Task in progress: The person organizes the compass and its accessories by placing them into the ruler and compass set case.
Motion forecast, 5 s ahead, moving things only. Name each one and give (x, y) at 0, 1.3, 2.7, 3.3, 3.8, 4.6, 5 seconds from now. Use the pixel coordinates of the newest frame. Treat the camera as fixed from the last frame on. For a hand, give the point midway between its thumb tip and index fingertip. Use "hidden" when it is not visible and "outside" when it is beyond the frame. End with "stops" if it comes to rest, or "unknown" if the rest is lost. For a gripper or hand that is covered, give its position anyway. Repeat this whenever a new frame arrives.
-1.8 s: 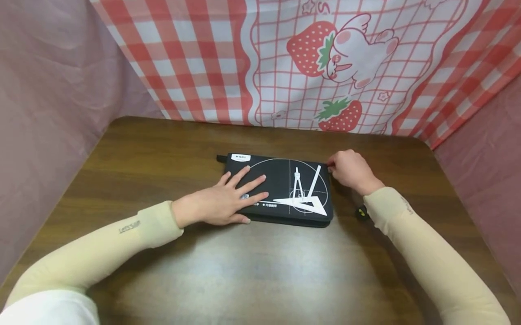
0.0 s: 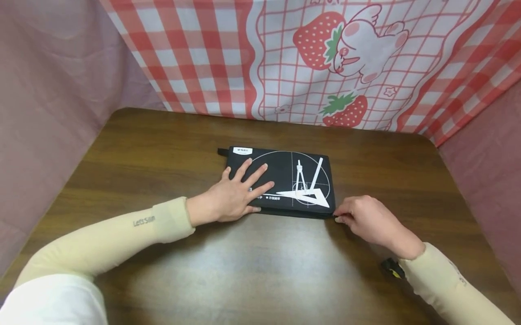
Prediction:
right hand: (339, 219) (301, 225) (293, 201) stops

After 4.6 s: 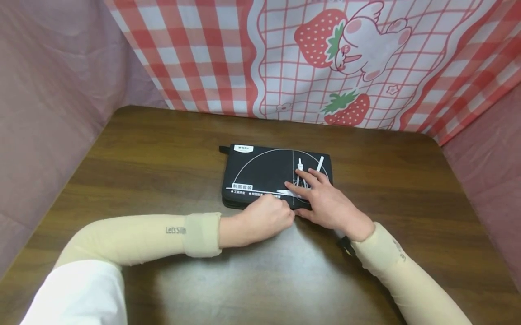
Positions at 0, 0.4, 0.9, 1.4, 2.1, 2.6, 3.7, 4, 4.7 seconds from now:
left hand: (288, 214) (284, 214) (284, 211) (283, 210) (283, 213) (268, 209) (228, 201) (219, 192) (219, 183)

